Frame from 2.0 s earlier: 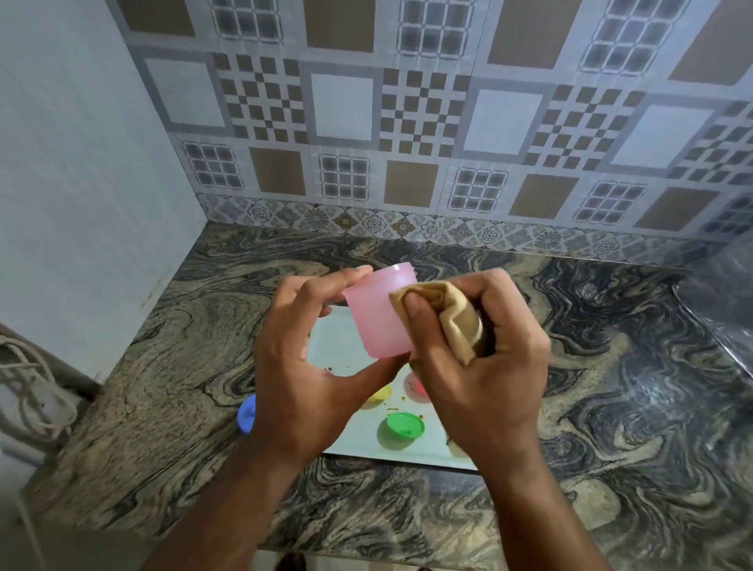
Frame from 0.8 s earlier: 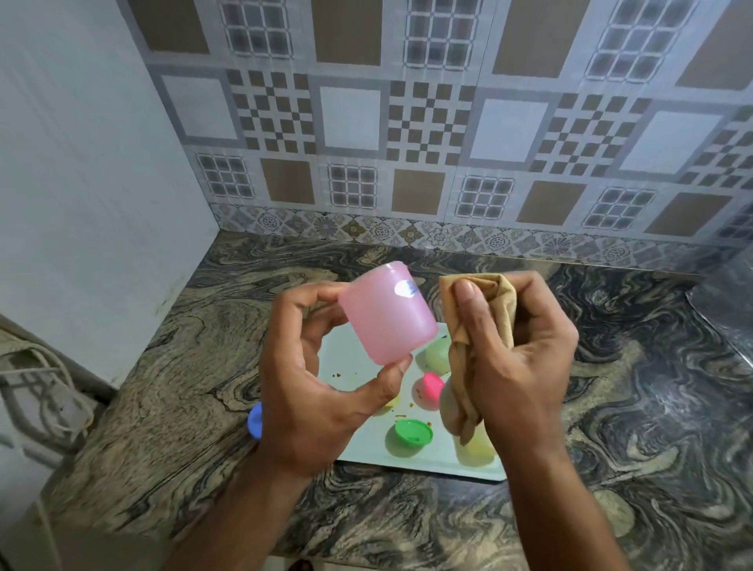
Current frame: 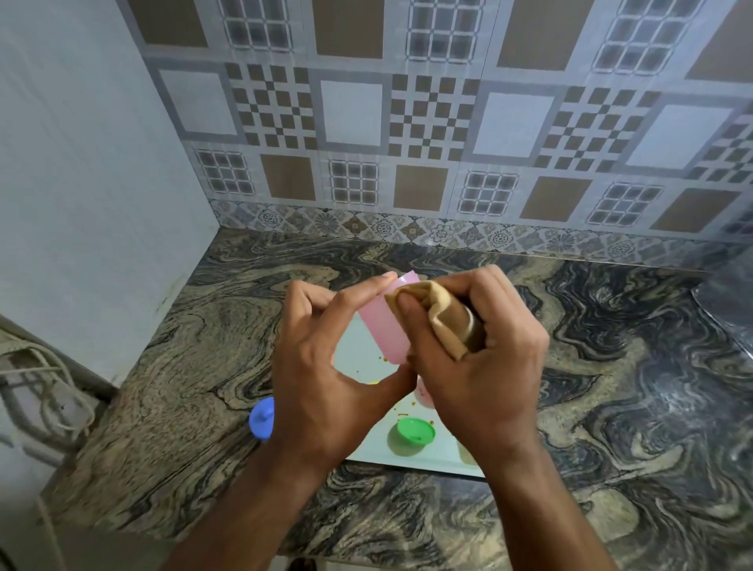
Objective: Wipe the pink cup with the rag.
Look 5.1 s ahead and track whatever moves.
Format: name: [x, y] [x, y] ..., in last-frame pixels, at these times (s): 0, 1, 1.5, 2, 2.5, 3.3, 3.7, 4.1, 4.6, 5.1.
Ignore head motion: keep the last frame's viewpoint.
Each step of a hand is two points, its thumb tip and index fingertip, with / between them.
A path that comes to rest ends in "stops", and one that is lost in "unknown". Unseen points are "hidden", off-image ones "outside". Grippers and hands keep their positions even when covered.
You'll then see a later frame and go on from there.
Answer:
translucent pink cup: [386, 320] [402, 318] [386, 302] [390, 311] [411, 321] [411, 330] [405, 314] [407, 318] [399, 307] [406, 318]
tan cloth rag: [445, 316] [475, 319] [481, 340] [473, 350] [477, 338] [484, 346] [489, 361] [483, 336] [476, 352] [476, 362]
left hand: [420, 355]/[384, 275] [414, 353]/[374, 280] [406, 350]/[344, 286] [415, 351]/[362, 274] [422, 363]/[370, 284] [416, 371]/[364, 300] [405, 346]/[386, 312] [420, 352]/[384, 307] [410, 362]/[377, 293] [399, 321]/[405, 295]
right hand: [407, 295]/[431, 303] [443, 285]/[456, 297] [478, 292]/[482, 310] [455, 310]/[464, 321] [464, 286]/[471, 305] [474, 290]/[482, 308] [486, 309]/[490, 326] [460, 292]/[468, 304] [457, 312]/[461, 321] [468, 310]/[471, 325]

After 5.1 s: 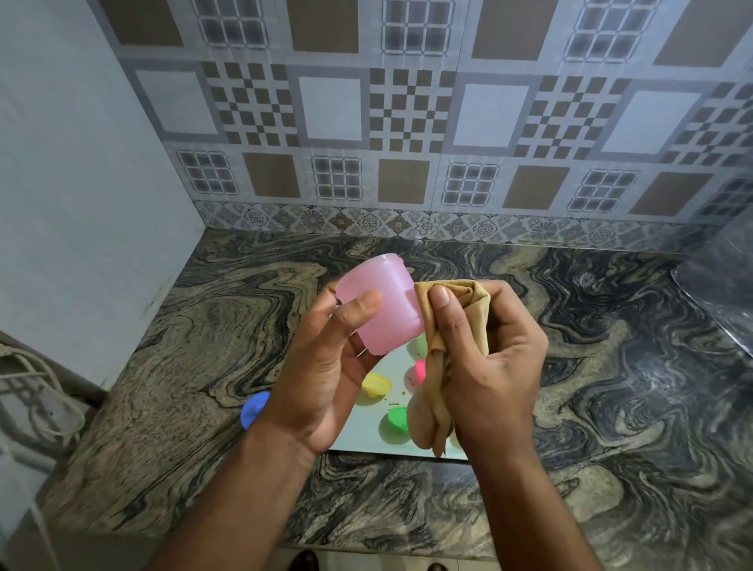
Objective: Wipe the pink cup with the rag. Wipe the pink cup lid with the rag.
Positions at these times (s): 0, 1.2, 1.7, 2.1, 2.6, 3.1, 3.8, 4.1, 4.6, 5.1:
translucent pink cup: [382, 303] [387, 309] [408, 336] [347, 311] [266, 359] [280, 366] stops
bright pink lid: [420, 372] [420, 372] [420, 372] [420, 372] [420, 372] [420, 372] [443, 376] [451, 335] [437, 337] [434, 378]
tan cloth rag: [451, 341] [453, 358] [466, 357] [443, 354] [442, 364] [496, 374] [585, 428] [570, 413] [491, 369] [477, 346]
left hand: [376, 305]/[385, 283] [419, 335]/[360, 277] [430, 359]/[384, 281] [343, 325]/[326, 289] [289, 372]/[261, 346] [317, 361]/[295, 337] [444, 372]/[433, 376] [429, 330]/[429, 329] [407, 336]/[412, 333] [418, 356]/[412, 362]
right hand: [441, 291]/[445, 306] [450, 303]/[453, 319] [460, 299]/[460, 310] [432, 300]/[439, 319] [435, 310]/[438, 325] [489, 316]/[491, 330] [584, 367]/[590, 385] [573, 358]/[577, 375] [471, 337]/[489, 354] [439, 330]/[460, 338]

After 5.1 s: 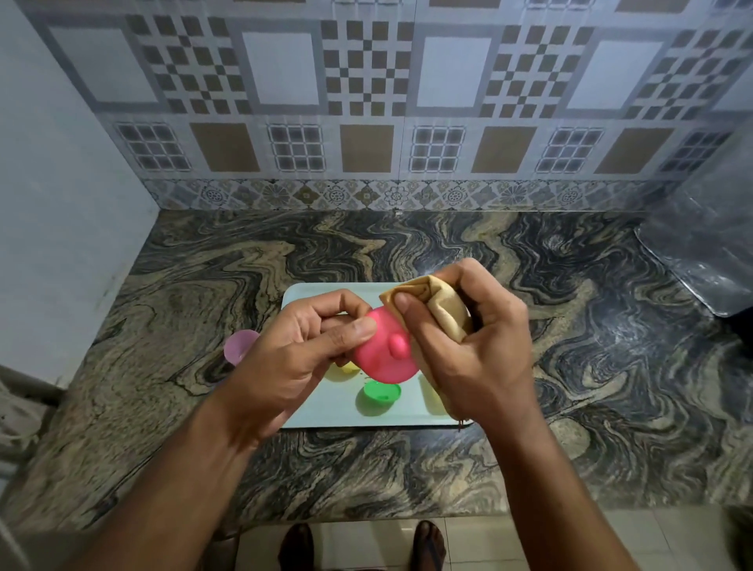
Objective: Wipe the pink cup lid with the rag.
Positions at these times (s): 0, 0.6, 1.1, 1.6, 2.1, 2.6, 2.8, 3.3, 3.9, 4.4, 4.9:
bright pink lid: [387, 346] [382, 330] [382, 334] [392, 276] [394, 298] [387, 281] [389, 263] [395, 285] [406, 313] [388, 292] [386, 298]
tan cloth rag: [439, 312] [446, 329] [443, 329] [448, 319] [460, 305] [453, 313] [454, 303] [462, 295] [464, 281] [459, 301] [461, 307]
left hand: [377, 326]/[374, 333] [372, 311]/[372, 317] [379, 304]/[376, 311] [400, 320]/[402, 282] [393, 323]/[398, 278] [383, 300]/[402, 265] [385, 289]/[404, 267] [380, 296]/[395, 291] [396, 312]/[409, 311] [391, 298]/[398, 297] [383, 310]/[390, 312]
right hand: [400, 298]/[421, 305] [413, 298]/[427, 306] [409, 286]/[420, 292] [442, 263]/[453, 283] [429, 270]/[446, 285] [434, 263]/[445, 277] [431, 264]/[445, 279] [442, 252]/[450, 262] [432, 250]/[449, 263] [418, 274]/[437, 282] [421, 285]/[434, 293]

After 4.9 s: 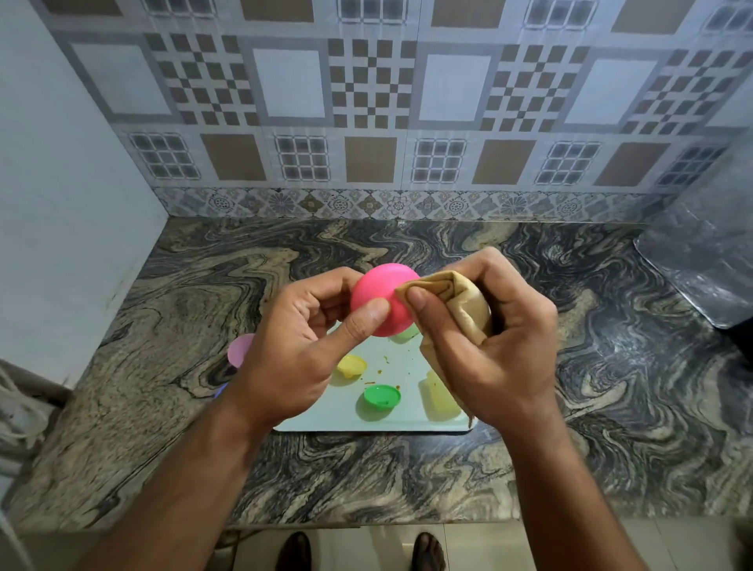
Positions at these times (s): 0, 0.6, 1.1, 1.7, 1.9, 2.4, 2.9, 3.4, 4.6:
bright pink lid: [384, 298] [387, 309] [372, 283] [359, 266] [362, 266] [380, 272] [367, 273] [318, 275] [247, 348]
tan cloth rag: [456, 310] [456, 301] [461, 320] [430, 312] [450, 314] [446, 307] [423, 328] [424, 332] [393, 346]
left hand: [382, 312]/[389, 314] [376, 300]/[384, 305] [358, 286]/[372, 273] [353, 274]/[362, 270] [353, 271]/[364, 261] [372, 286]/[364, 254] [371, 300]/[337, 249] [313, 288]/[298, 272] [250, 353]/[241, 344]
right hand: [418, 289]/[431, 296] [420, 265]/[434, 276] [449, 258]/[457, 280] [386, 298]/[407, 300] [419, 284]/[434, 294] [407, 283]/[438, 287] [373, 311]/[406, 310] [403, 280]/[427, 299] [375, 299]/[396, 317]

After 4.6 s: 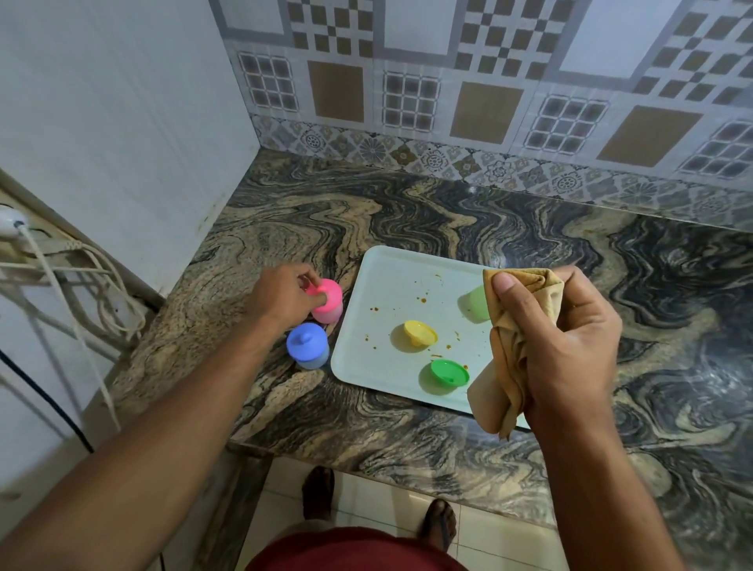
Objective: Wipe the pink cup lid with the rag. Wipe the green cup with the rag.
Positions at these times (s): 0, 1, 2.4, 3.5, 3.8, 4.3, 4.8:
translucent green cup: [478, 304] [508, 298] [582, 280] [578, 261] [570, 230] [570, 250] [590, 230]
tan cloth rag: [513, 336] [675, 426] [611, 283] [611, 275] [602, 312] [595, 301] [605, 315]
left hand: [326, 300]/[319, 290] [480, 316]/[516, 278] [535, 331]/[505, 237] [527, 313]/[496, 216] [518, 295]/[465, 206] [531, 300]/[499, 208] [526, 301]/[470, 206]
right hand: [499, 277]/[527, 304] [684, 363]/[688, 383] [588, 241]/[600, 261] [588, 222]/[600, 244] [613, 253]/[618, 273] [570, 258]/[578, 269] [627, 247]/[623, 269]

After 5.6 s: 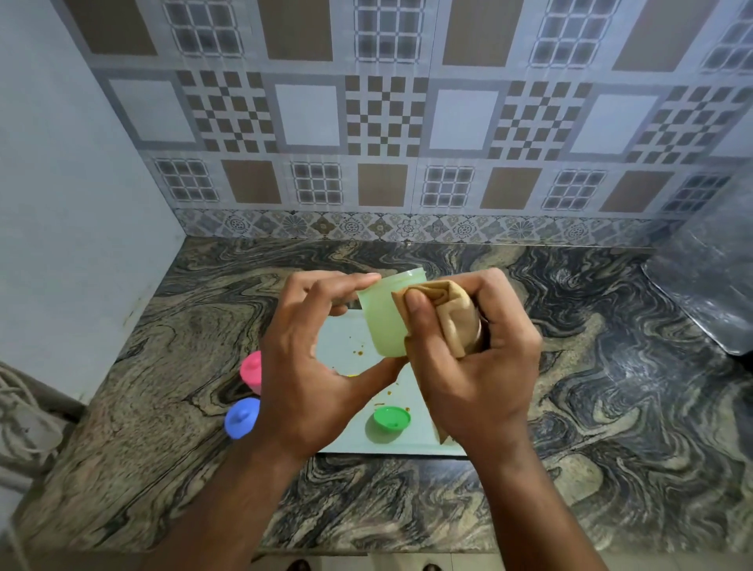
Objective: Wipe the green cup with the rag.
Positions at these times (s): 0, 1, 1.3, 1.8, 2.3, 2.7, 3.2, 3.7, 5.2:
translucent green cup: [387, 313] [381, 309] [389, 321] [386, 300] [389, 314] [390, 308] [381, 308] [375, 297] [276, 299]
tan cloth rag: [449, 320] [449, 346] [453, 322] [451, 350] [453, 349] [457, 334] [450, 350] [431, 364] [442, 388]
left hand: [409, 346]/[372, 278] [400, 347]/[349, 277] [411, 352]/[365, 286] [401, 343]/[350, 267] [404, 351]/[373, 275] [400, 356]/[357, 291] [380, 308]/[367, 290] [373, 301]/[389, 282] [297, 317]/[266, 288]
right hand: [418, 292]/[431, 306] [429, 313]/[437, 321] [426, 289]/[436, 303] [452, 301]/[452, 315] [432, 312]/[440, 323] [441, 289]/[446, 304] [434, 308]/[441, 320] [434, 307]/[428, 322] [423, 331]/[419, 342]

